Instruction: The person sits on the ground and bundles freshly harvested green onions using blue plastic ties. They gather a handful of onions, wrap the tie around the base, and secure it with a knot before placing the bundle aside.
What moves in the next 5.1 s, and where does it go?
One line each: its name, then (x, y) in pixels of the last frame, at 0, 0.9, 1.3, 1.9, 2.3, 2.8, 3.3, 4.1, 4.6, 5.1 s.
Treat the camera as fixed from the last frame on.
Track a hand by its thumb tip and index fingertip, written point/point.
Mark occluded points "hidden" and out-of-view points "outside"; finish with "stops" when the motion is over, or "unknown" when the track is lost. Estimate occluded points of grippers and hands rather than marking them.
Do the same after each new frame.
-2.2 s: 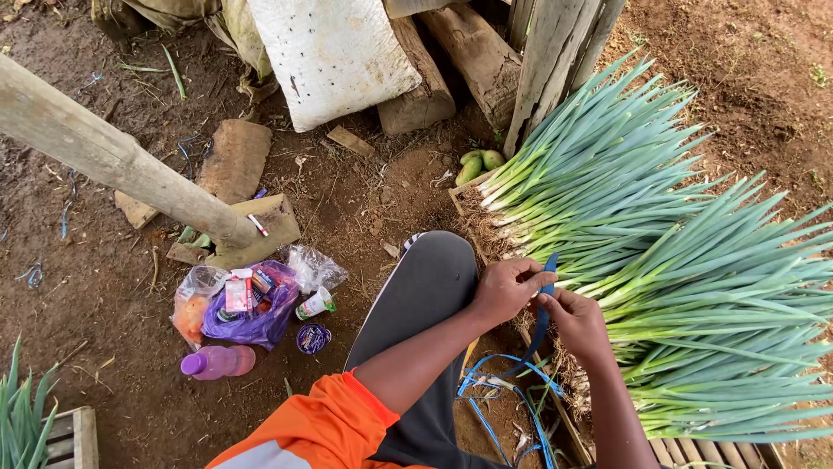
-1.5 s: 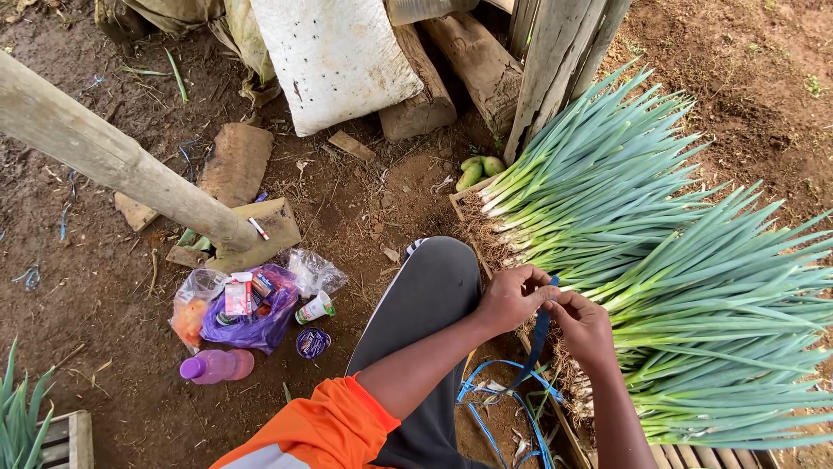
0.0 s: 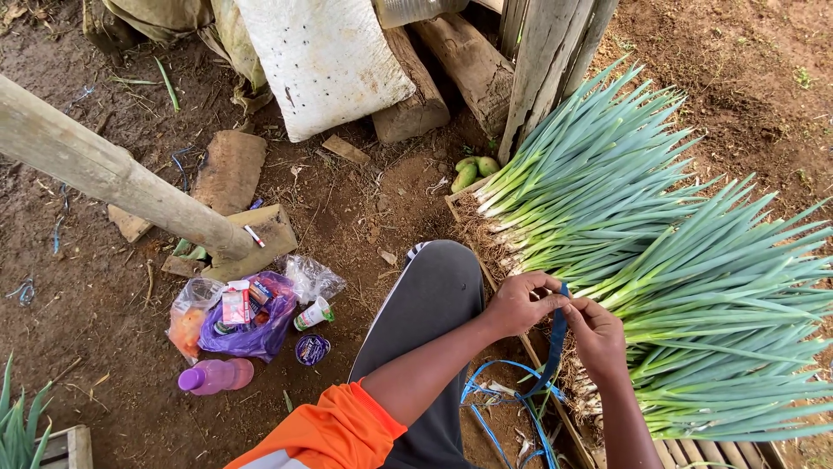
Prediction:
wide blue plastic strip: (557, 339) (562, 343) (577, 345) (580, 358) (608, 401) (684, 436) (713, 446) (689, 443) (688, 427) (683, 424)
left hand: (567, 295)/(564, 293) (574, 306)/(560, 305) (584, 311)/(574, 300) (601, 330)/(601, 321) (650, 358)/(645, 352) (739, 431)/(739, 421) (737, 433)/(739, 427) (717, 440)/(722, 414) (719, 424)/(713, 419) (723, 426)/(716, 417)
right hand: (567, 306)/(560, 310) (567, 311)/(561, 312) (577, 313)/(573, 312) (598, 336)/(601, 322) (644, 370)/(652, 355) (732, 436)/(744, 424) (746, 454)/(761, 438) (731, 430)/(729, 427) (728, 429)/(724, 426) (724, 427)/(727, 425)

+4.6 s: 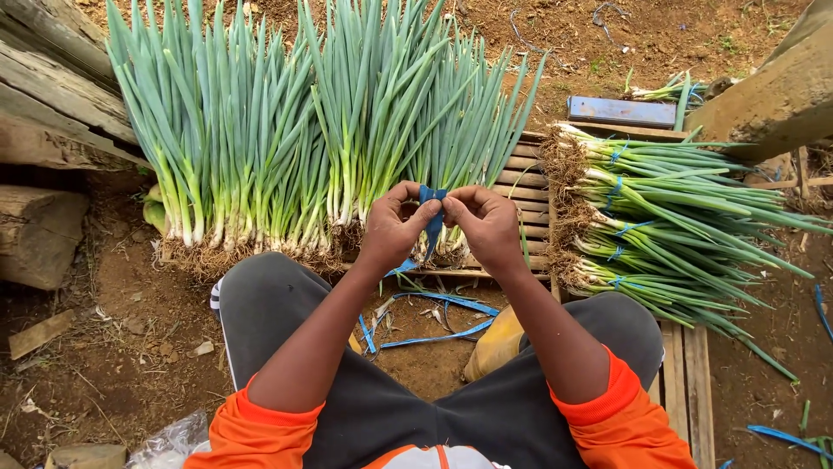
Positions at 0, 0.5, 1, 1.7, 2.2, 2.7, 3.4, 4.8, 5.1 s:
wide blue plastic strip: (432, 227) (428, 229) (425, 208) (423, 236) (426, 205) (321, 169) (252, 175) (424, 231) (426, 237)
bunch of thin blue plastic ties: hidden hidden hidden hidden hidden (502, 170) (690, 215) (465, 257) (465, 224)
left hand: (440, 203)/(437, 203) (442, 202)/(436, 200) (440, 206)/(435, 205) (435, 206)/(433, 208) (403, 187)/(408, 190) (213, 165)/(229, 165) (145, 170)/(161, 167) (432, 206)/(429, 200) (439, 214)/(436, 205)
right hand: (446, 200)/(445, 199) (443, 202)/(444, 198) (444, 208)/(442, 204) (441, 209)/(440, 206) (461, 195)/(461, 197) (547, 173)/(550, 174) (771, 222)/(774, 211) (443, 217)/(444, 202) (441, 213)/(443, 207)

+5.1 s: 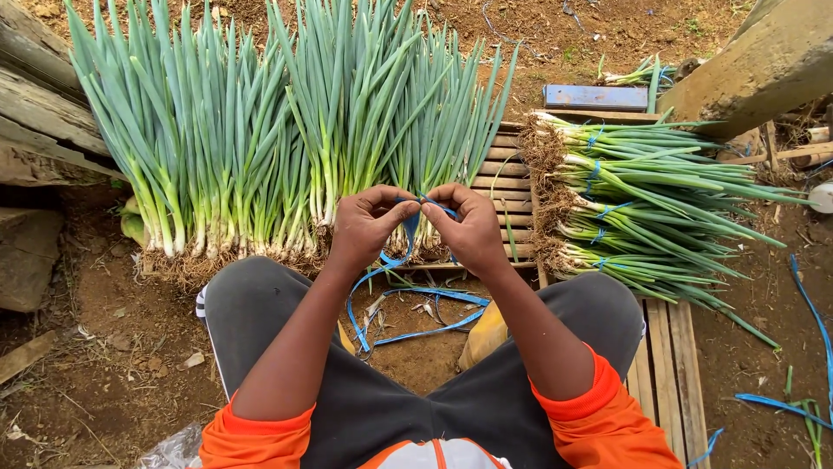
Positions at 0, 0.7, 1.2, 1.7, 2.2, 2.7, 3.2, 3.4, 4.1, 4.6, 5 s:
wide blue plastic strip: (410, 229) (411, 239) (414, 241) (414, 239) (417, 240) (417, 244) (414, 200) (400, 175) (341, 161) (278, 135) (370, 199)
bunch of thin blue plastic ties: (448, 214) (447, 213) (442, 216) (446, 212) (441, 217) (444, 218) (464, 239) (477, 227) (641, 200) (681, 213) (591, 186)
left hand: (422, 206)/(418, 197) (419, 212)/(415, 204) (418, 214)/(416, 210) (414, 209)/(415, 204) (414, 210)/(413, 210) (417, 211)/(413, 213) (391, 194)/(396, 198) (342, 170)/(349, 173) (196, 157)/(208, 156) (160, 166)/(165, 158) (336, 171)/(337, 173)
right hand: (423, 204)/(425, 198) (425, 211)/(424, 207) (426, 214)/(424, 213) (426, 209)/(425, 209) (424, 211)/(421, 209) (423, 214)/(421, 211) (457, 184)/(454, 185) (494, 167)/(495, 169) (683, 179)/(689, 185) (761, 224)/(761, 233) (602, 148)/(614, 141)

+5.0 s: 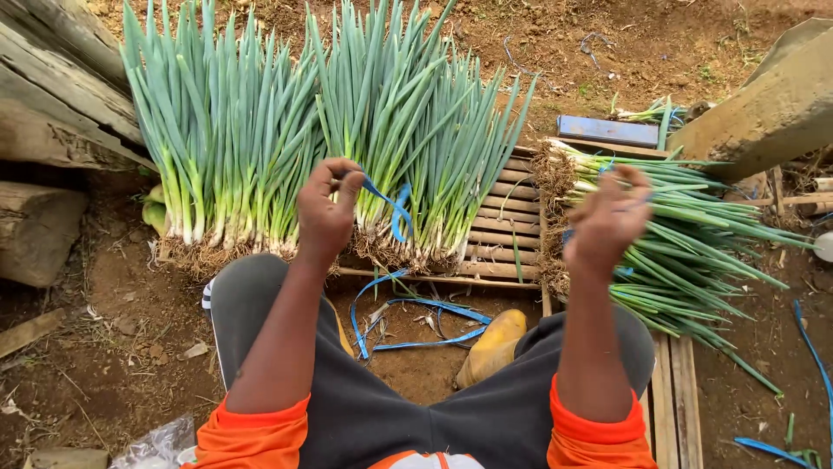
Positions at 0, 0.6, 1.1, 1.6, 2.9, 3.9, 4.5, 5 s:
wide blue plastic strip: (388, 202) (419, 227) (408, 219) (402, 194) (267, 214) (419, 238) (426, 257) (428, 253)
bunch of thin blue plastic ties: (599, 208) (460, 232) (456, 207) (456, 203) (614, 223) (503, 225) (473, 227) (474, 226)
left hand: (359, 173)/(359, 175) (419, 203)/(408, 181) (416, 193)/(414, 188) (392, 166)/(397, 173) (220, 165)/(229, 164) (417, 210)/(415, 210) (437, 220)/(433, 217) (437, 218)/(436, 216)
right hand: (612, 173)/(624, 168) (424, 213)/(425, 207) (420, 194)/(424, 195) (426, 176)/(422, 182) (634, 193)/(630, 193) (481, 213)/(475, 199) (441, 219)/(444, 214) (447, 221)/(446, 217)

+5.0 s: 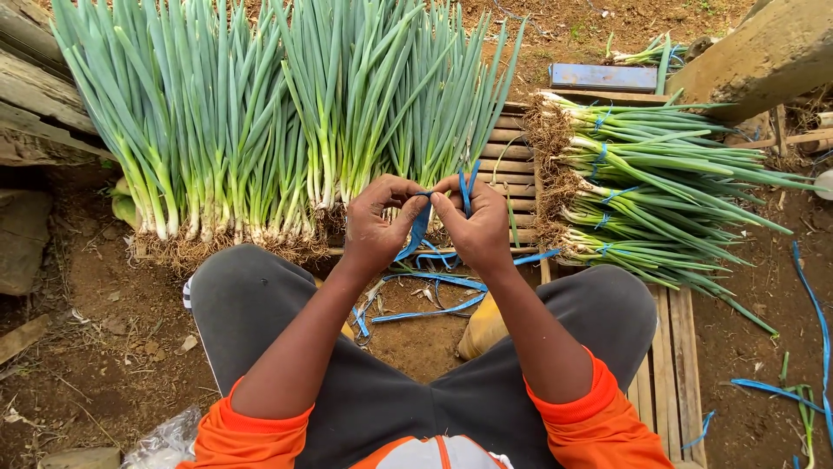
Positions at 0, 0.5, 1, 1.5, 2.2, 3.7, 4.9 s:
wide blue plastic strip: (418, 232) (416, 244) (399, 266) (427, 225) (412, 219) (293, 162) (401, 207)
bunch of thin blue plastic ties: (466, 198) (464, 204) (462, 196) (461, 191) (455, 215) (641, 196) (471, 173)
left hand: (425, 194)/(424, 192) (429, 203)/(428, 201) (424, 203)/(424, 206) (423, 198)/(423, 199) (419, 194)/(416, 190) (136, 150)/(145, 152) (394, 163)/(390, 160)
right hand: (436, 195)/(434, 191) (435, 207)/(434, 200) (433, 211)/(431, 207) (430, 201)/(430, 201) (435, 191)/(430, 187) (712, 166)/(713, 181) (435, 163)/(435, 157)

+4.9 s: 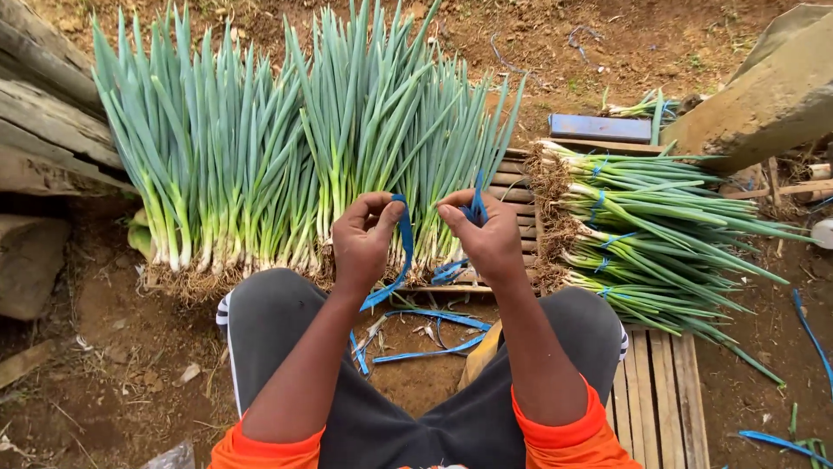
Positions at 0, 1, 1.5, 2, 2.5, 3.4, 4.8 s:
wide blue plastic strip: (406, 248) (415, 220) (390, 211) (416, 248) (410, 234) (383, 188) (364, 208)
bunch of thin blue plastic ties: (474, 219) (455, 200) (448, 203) (443, 207) (443, 212) (546, 232) (560, 253)
left hand: (401, 206)/(397, 203) (420, 194)/(417, 192) (418, 199)/(417, 198) (413, 207)/(410, 206) (416, 216)/(416, 214) (256, 180)/(269, 187) (315, 197)/(316, 205)
right hand: (439, 208)/(440, 203) (431, 195)/(427, 192) (425, 204)/(421, 202) (427, 204)/(421, 209) (422, 218)/(419, 219) (587, 187)/(573, 188) (589, 206)/(591, 208)

